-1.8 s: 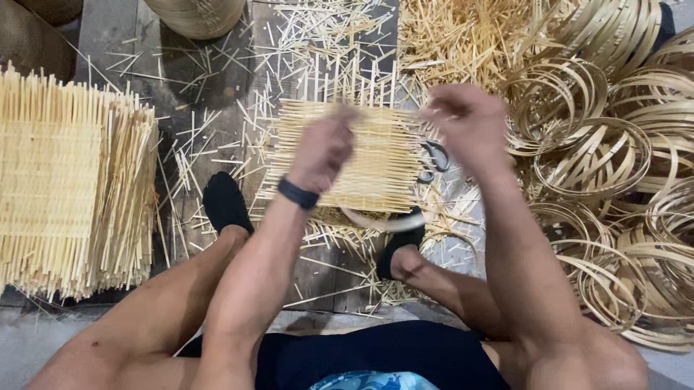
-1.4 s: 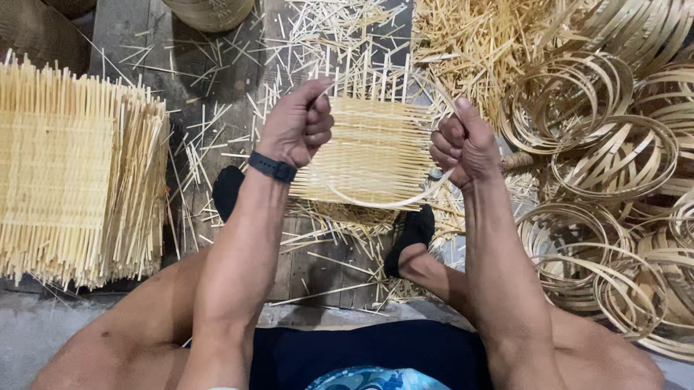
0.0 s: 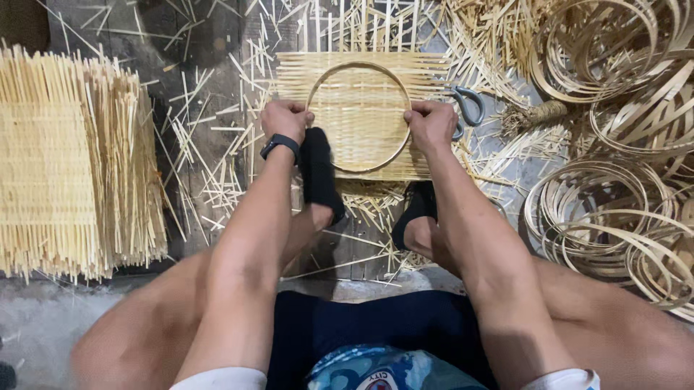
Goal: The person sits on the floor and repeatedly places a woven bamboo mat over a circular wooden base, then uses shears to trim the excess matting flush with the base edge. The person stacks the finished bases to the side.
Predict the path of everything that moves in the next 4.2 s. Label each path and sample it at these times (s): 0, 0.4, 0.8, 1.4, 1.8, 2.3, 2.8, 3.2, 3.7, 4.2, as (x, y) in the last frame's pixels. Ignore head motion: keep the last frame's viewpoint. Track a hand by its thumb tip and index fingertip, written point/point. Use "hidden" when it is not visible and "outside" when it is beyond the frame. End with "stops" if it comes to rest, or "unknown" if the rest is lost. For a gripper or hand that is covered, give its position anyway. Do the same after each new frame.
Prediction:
woven bamboo mat: (360, 114) (360, 114) (356, 105) (352, 83) (356, 87) (359, 100) (363, 103) (373, 97) (366, 91) (380, 79)
thin bamboo hoop: (359, 117) (354, 122) (362, 125) (359, 111) (358, 117) (358, 123) (357, 120) (359, 115) (352, 111) (364, 104)
large metal shears: (462, 105) (462, 105) (462, 105) (462, 105) (462, 105) (462, 105) (462, 105) (462, 105) (436, 113) (478, 98)
left hand: (309, 118)/(302, 111) (305, 121)/(300, 116) (330, 93)/(324, 75) (355, 63)/(353, 65) (349, 66)/(346, 73) (346, 64)/(338, 79) (353, 74)/(341, 80) (352, 148)/(360, 135) (373, 124)/(316, 100) (385, 122)/(350, 74)
right hand: (408, 114)/(411, 105) (404, 120)/(406, 116) (359, 153)/(376, 104) (355, 105)/(355, 78) (368, 64)/(366, 65) (384, 70)/(388, 97) (423, 72)/(417, 64) (475, 133)/(482, 135) (441, 143)/(445, 134) (456, 117)/(453, 132)

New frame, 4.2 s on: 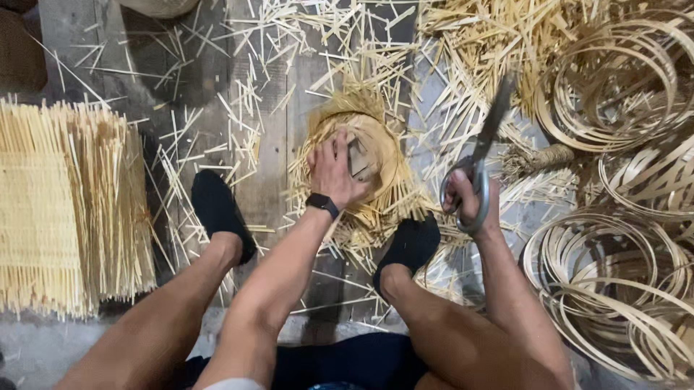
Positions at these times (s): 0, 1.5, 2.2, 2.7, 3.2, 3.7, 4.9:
woven bamboo mat: (356, 160) (362, 179) (352, 171) (346, 168) (352, 169) (351, 168) (354, 175)
thin bamboo hoop: (356, 158) (364, 179) (359, 173) (354, 175) stops
round wooden base: (357, 158) (369, 173) (360, 171) (357, 175) stops
large metal shears: (477, 163) (422, 150) (416, 152) (425, 153) (420, 149) (420, 152) (403, 144)
left hand: (379, 175)/(339, 130) (365, 196)/(353, 142) (379, 180)/(320, 150) (364, 196)/(335, 140) (357, 209)/(356, 147) (367, 199)/(341, 142) (366, 213)/(380, 168)
right hand: (454, 177)/(452, 190) (439, 168)/(455, 151) (433, 167)/(450, 147) (426, 170)/(453, 145) (439, 157)/(445, 152) (442, 158)/(446, 150) (430, 158)/(439, 154)

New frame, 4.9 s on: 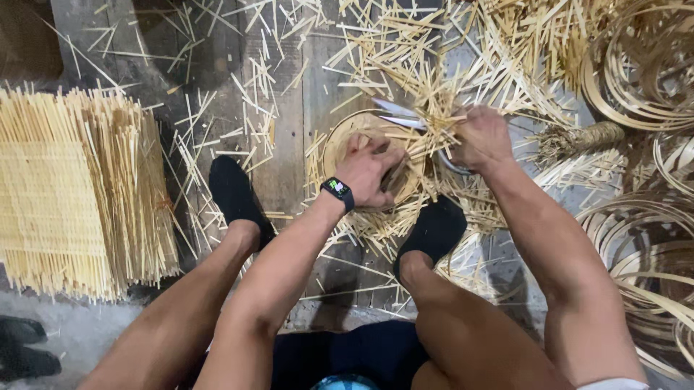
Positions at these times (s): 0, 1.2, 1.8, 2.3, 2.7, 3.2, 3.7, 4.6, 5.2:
woven bamboo mat: (374, 160) (390, 159) (385, 161) (398, 161) (398, 157) (397, 138) (384, 135) (360, 118) hidden
thin bamboo hoop: (371, 160) (390, 159) (385, 161) (398, 161) (398, 157) (398, 140) (386, 138) (360, 118) hidden
round wooden base: (374, 163) (396, 161) (388, 165) (404, 167) (404, 164) (414, 169) (411, 176) (454, 161) (450, 135)
large metal shears: (428, 127) (530, 97) stops
left hand: (386, 201)/(402, 153) (381, 112)/(374, 106) (342, 148)/(334, 144) (367, 191)/(371, 187) (373, 193)/(374, 192) (382, 171)/(369, 132) (358, 110)/(362, 113) (317, 163)/(335, 151) outside
right hand: (459, 140)/(468, 135) (431, 145)/(436, 145) (429, 172)/(433, 174) (431, 185)/(428, 188) (436, 185)/(435, 191) (385, 190)/(438, 135) (394, 196)/(431, 139) (489, 186)/(516, 137) (491, 173)/(518, 138)

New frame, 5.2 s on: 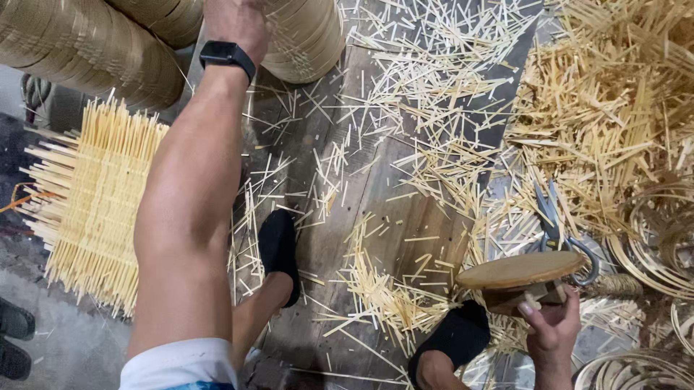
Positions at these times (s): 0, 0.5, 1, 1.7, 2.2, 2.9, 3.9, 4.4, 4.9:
round wooden base: (520, 275) (496, 275) (409, 257) (406, 272) (406, 272) (406, 272) hidden hidden hidden
woven bamboo mat: (103, 206) (103, 206) (103, 206) (123, 186) (154, 198) (337, 210) (435, 238) (428, 257) (428, 257)
left hand: (258, 12)/(255, 4) (293, 57)/(294, 30) (361, 213)/(348, 196) (151, 217)/(145, 219) (198, 238)/(169, 239) (305, 287)/(319, 263) (400, 290)/(434, 251) (396, 292)/(435, 251) (464, 298)/(468, 247)
right hand: (526, 306)/(552, 280) (515, 308)/(531, 265) (457, 254)/(445, 252) (462, 282)/(452, 286) (464, 282)/(454, 286) (511, 286)/(475, 276) (540, 257)/(545, 251) outside outside

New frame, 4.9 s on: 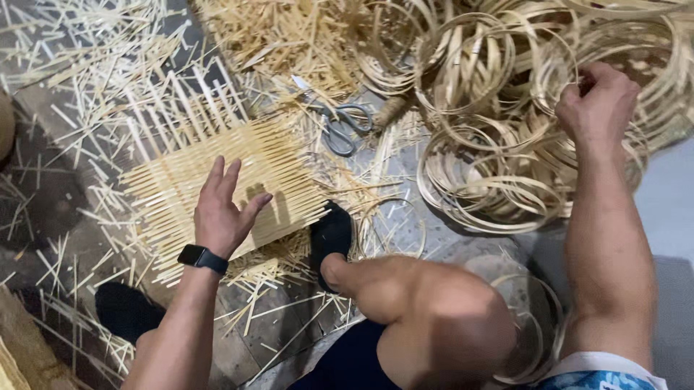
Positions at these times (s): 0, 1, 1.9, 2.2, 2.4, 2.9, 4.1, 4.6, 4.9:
woven bamboo mat: (228, 195) (228, 195) (228, 195) (228, 195) (228, 195) (228, 195) (222, 184) (231, 187) (242, 191)
thin bamboo hoop: (520, 70) (400, 167) (241, 200) (238, 192) (240, 193) (245, 193) (235, 188) (240, 189) (250, 193)
left hand: (268, 197)/(237, 160) (321, 145)/(343, 147) (186, 214)/(178, 206) (190, 214)/(180, 208) (189, 213)/(180, 207) (202, 216)/(192, 212) (206, 152)/(208, 153) (217, 145)/(217, 161) (218, 147)/(221, 160)
right hand: (575, 86)/(575, 73) (483, 125)/(459, 130) (283, 174)/(286, 164) (283, 171)/(285, 163) (284, 170)/(286, 164) (285, 166)/(289, 159) (223, 175)/(216, 166) (215, 136)/(222, 134) (234, 132)/(259, 154)

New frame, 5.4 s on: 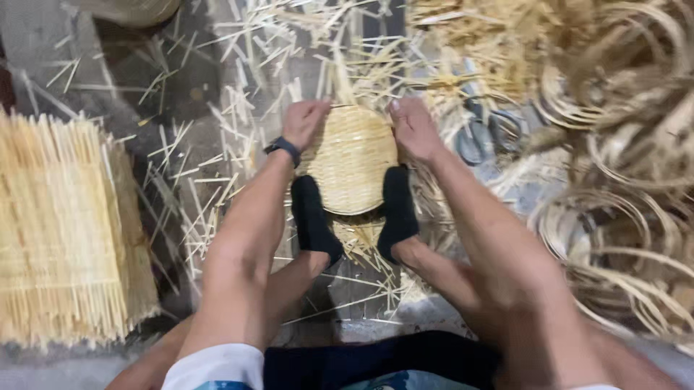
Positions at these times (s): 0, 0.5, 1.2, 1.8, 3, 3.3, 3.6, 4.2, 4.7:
round wooden base: hidden (366, 134) (334, 144) (351, 147) (358, 157) (359, 166) (347, 159) (351, 165) (342, 157)
large metal shears: (479, 121) (479, 121) (467, 112) (487, 155) (402, 136) (405, 134) (415, 142) (412, 134) (405, 132)
woven bamboo mat: (349, 159) (368, 132) (339, 149) (353, 154) (352, 168) (350, 169) (343, 161) (341, 164) (336, 151)
thin bamboo hoop: (349, 159) (363, 139) (332, 151) (346, 144) (351, 165) (352, 169) (343, 162) (346, 168) (340, 160)
left hand: (328, 99)/(325, 111) (356, 184)/(362, 167) (359, 148)/(316, 132) (363, 167)/(319, 112) (362, 188)/(351, 127) (351, 195)/(366, 132) (369, 184)/(324, 142) (342, 186)/(344, 142) (347, 185)/(316, 146)
right hand: (394, 98)/(393, 105) (469, 186)/(474, 168) (466, 147)/(487, 124) (454, 178)/(461, 182) (416, 149)/(439, 137) (416, 142)/(431, 125) (421, 145)/(441, 133) (425, 151)/(438, 125) (419, 139)/(433, 127)

